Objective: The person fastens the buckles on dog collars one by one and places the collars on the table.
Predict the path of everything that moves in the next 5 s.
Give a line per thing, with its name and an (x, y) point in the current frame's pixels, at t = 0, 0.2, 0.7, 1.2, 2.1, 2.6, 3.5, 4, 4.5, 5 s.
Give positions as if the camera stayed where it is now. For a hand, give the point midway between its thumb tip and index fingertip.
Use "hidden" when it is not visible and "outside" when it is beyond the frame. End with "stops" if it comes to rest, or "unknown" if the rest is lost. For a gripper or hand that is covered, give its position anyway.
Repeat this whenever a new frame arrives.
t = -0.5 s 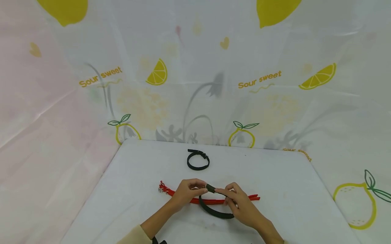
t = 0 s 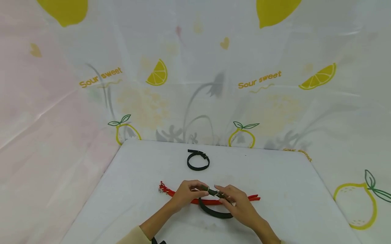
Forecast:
right hand: (214, 195) (217, 195) (225, 200) (220, 197) (225, 207) (223, 202) (220, 199) (220, 198) stops

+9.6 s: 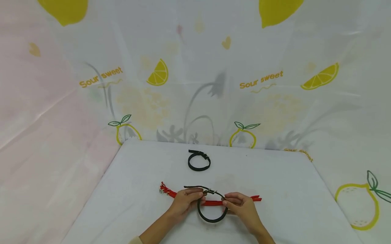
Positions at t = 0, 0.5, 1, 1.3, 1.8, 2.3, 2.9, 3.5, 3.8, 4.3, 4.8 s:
dark green dog collar: (212, 206) (213, 203) (211, 203) (212, 205) (215, 211) (209, 213) (205, 214) (207, 213) (205, 204) (210, 199) (214, 198)
left hand: (200, 193) (199, 191) (199, 188) (205, 191) (211, 196) (210, 195) (208, 197) (206, 194) (200, 186) (198, 186) (197, 188)
right hand: (221, 199) (222, 198) (221, 200) (220, 198) (217, 188) (216, 193) (217, 201) (215, 196) (212, 209) (219, 200) (224, 197)

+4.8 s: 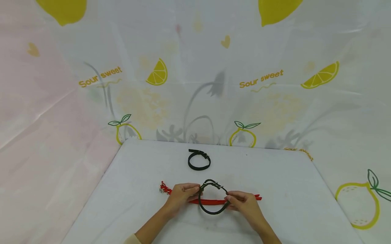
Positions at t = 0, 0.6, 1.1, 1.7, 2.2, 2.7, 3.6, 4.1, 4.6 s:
dark green dog collar: (214, 198) (214, 202) (217, 205) (217, 206) (223, 187) (227, 167) (224, 165) stops
left hand: (196, 188) (199, 192) (196, 196) (193, 197) (191, 195) (194, 201) (194, 202) unknown
right hand: (224, 196) (224, 197) (226, 197) (226, 196) (233, 183) (237, 168) (233, 166) (232, 167) (236, 167)

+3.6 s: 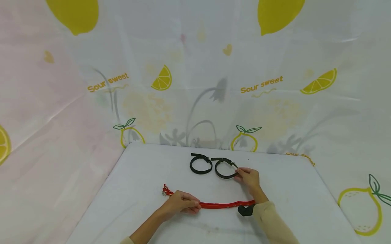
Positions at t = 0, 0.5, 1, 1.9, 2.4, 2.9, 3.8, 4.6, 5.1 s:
red dog collar: (213, 205) (213, 205) (213, 205) (213, 205) (212, 205) (212, 204) (213, 190) (213, 192) (213, 196)
right hand: (234, 170) (234, 170) (237, 171) (257, 197) (255, 200) (254, 194) (255, 182) (250, 182) (251, 179)

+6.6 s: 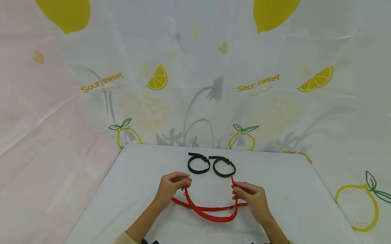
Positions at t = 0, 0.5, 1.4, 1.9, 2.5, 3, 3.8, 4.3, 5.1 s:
left hand: (185, 179) (197, 190) (204, 198) (204, 200) (204, 200) (206, 208) (200, 208) (202, 200) (202, 198)
right hand: (231, 187) (217, 197) (210, 202) (211, 203) (217, 205) (211, 209) stops

